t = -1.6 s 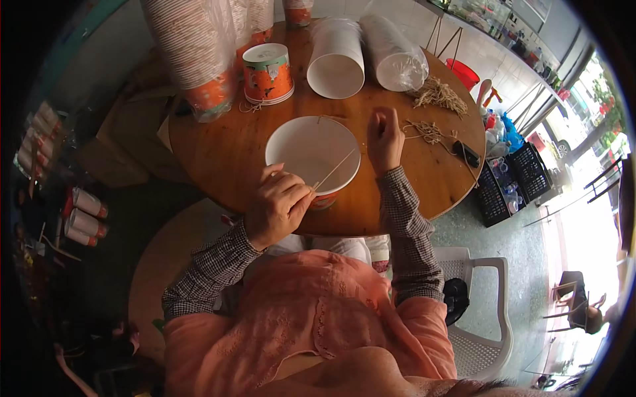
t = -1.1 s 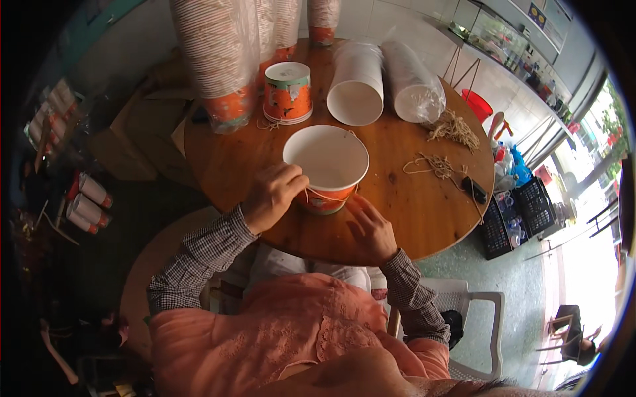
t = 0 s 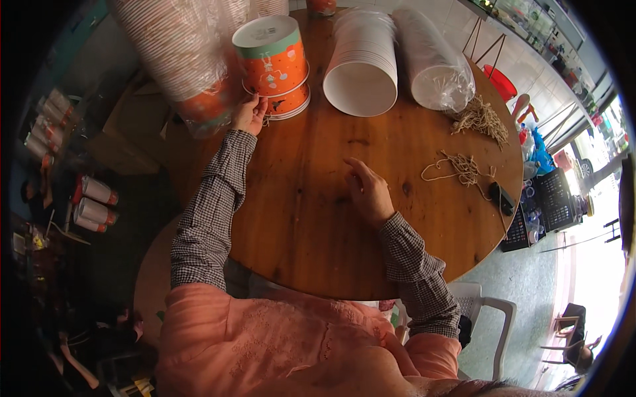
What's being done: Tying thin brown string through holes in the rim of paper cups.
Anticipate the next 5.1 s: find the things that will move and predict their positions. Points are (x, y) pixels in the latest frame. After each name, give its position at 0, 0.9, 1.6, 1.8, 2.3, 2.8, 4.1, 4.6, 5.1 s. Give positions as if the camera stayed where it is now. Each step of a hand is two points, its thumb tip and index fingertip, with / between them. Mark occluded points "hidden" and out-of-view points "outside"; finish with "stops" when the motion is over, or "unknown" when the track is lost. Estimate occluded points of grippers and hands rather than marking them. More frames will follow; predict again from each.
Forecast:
orange paper cup with string handle: (271, 59) (269, 70) (266, 75) stops
orange paper cup with white interior: (360, 86) (360, 86) (360, 86) (360, 86) (366, 89) (365, 94) (313, 134) stops
thin brown string: hidden hidden hidden hidden hidden hidden (385, 188) (360, 188) (356, 193)
left hand: (256, 92)/(258, 92) (257, 106)/(259, 111) (258, 123)/(255, 120) (286, 114)/(286, 112) (337, 93)/(329, 93) (338, 101)/(329, 99) (370, 187)/(377, 182) (363, 198)/(362, 202) (355, 188)/(352, 197)
right hand: (351, 175)/(349, 163) (300, 126)/(300, 102) (303, 126)/(301, 105) (325, 107)/(328, 102) (392, 101)/(402, 104) (397, 104)/(404, 107) (388, 179)/(387, 180) (368, 184)/(369, 181) (360, 193)/(359, 192)

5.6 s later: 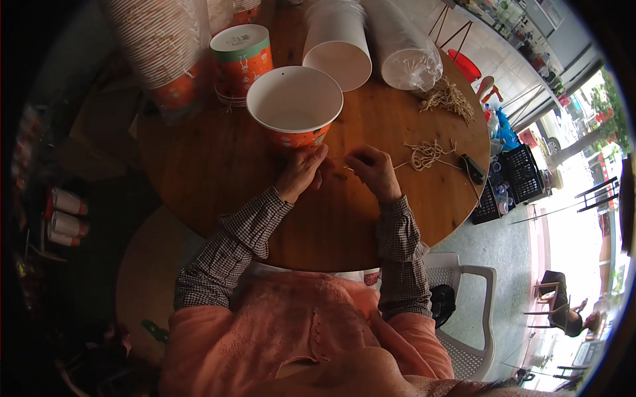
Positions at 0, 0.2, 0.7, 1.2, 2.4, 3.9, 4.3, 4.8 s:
thin brown string: (343, 165) (343, 166) (337, 166) (334, 165) (370, 164) (359, 164) stops
left hand: (327, 146)/(331, 167) (331, 150)/(332, 166) (333, 161)/(330, 163) (330, 161)/(329, 158) (304, 124)/(304, 114) (306, 121)/(312, 107) stops
right hand: (350, 159)/(350, 159) (348, 161)/(348, 160) (343, 165)/(344, 164) (341, 163)/(342, 164) (312, 170)/(311, 163) (313, 134)/(310, 138) stops

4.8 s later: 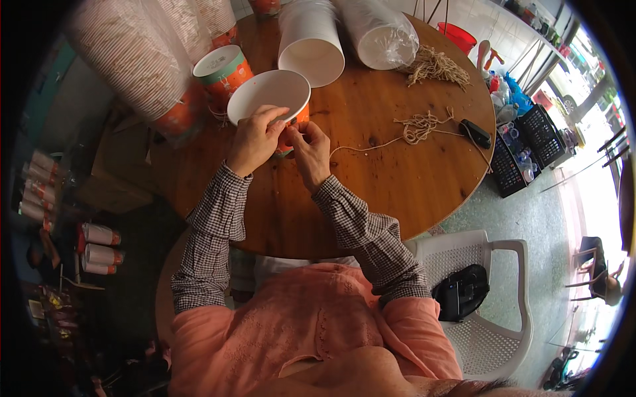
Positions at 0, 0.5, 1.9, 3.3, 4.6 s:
orange paper cup with white interior: (270, 107) (269, 109) (293, 170) stops
thin brown string: (344, 148) (305, 128) (300, 147) (325, 189) (322, 193)
left hand: (281, 119)/(285, 107) (281, 116)/(278, 116) (288, 157)/(291, 160) (320, 183)/(321, 179) (310, 174)/(309, 165)
right hand: (293, 125)/(291, 131) (310, 125)/(313, 120) (342, 182)/(344, 173) (338, 183)/(337, 177) (324, 175)/(325, 170)

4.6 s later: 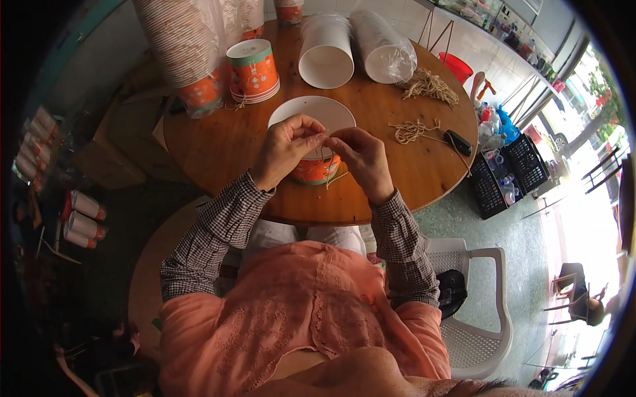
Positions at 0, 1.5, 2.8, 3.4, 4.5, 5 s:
thin brown string: (330, 154) (322, 165) (329, 151) (326, 145) (330, 172) (344, 135)
left hand: (323, 136)/(323, 131) (316, 142)/(321, 134) (321, 140)/(326, 138) (314, 135)/(314, 135) (326, 149)/(326, 143) (316, 157)/(314, 155)
right hand: (334, 139)/(334, 138) (331, 147)/(332, 144) (336, 136)/(335, 132) (339, 143)/(337, 146) (336, 145)/(337, 136) (387, 106)/(390, 95)

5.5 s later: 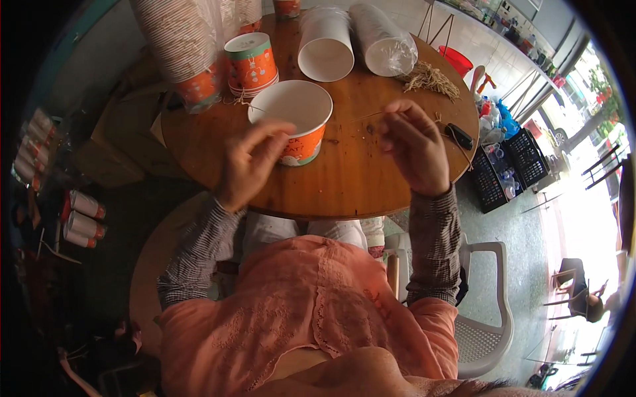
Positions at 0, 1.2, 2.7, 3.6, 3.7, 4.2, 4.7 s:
thin brown string: (370, 116) (311, 196) (297, 181) (301, 181) (302, 179) (303, 176) (351, 83)
left hand: (285, 134)/(290, 125) (312, 203)/(309, 207) (300, 206)/(296, 214) (300, 206)/(296, 203) (301, 205)/(298, 201) (307, 203)/(304, 198) (309, 152)/(312, 140)
right hand: (398, 113)/(390, 108) (347, 184)/(340, 174) (308, 215)/(311, 209) (314, 212)/(318, 206) (317, 210)/(321, 205) (322, 204)/(326, 201) (394, 65)/(390, 67)

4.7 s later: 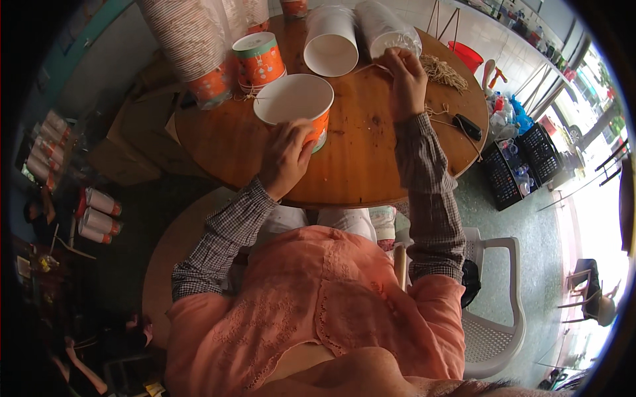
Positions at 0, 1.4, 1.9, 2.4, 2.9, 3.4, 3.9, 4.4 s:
orange paper cup with white interior: (295, 109) (297, 131) (297, 131) (300, 131) (311, 136) stops
thin brown string: (350, 72) (339, 121) (340, 121) (322, 122) (311, 133) (309, 141) (320, 138) (314, 133)
left hand: (311, 140)/(313, 126) (313, 147)/(317, 136) (314, 148)/(318, 140) (311, 148)/(307, 146) (306, 140)/(304, 129) (308, 154)/(306, 142) (309, 152)/(309, 152) (309, 151)/(313, 152)
right hand: (390, 53)/(386, 55) (334, 158)/(333, 156) (325, 156)/(329, 153) (339, 135)/(341, 130) (314, 150)/(315, 142) (319, 142)/(322, 139) (342, 132)/(340, 118) (324, 153)/(326, 142)

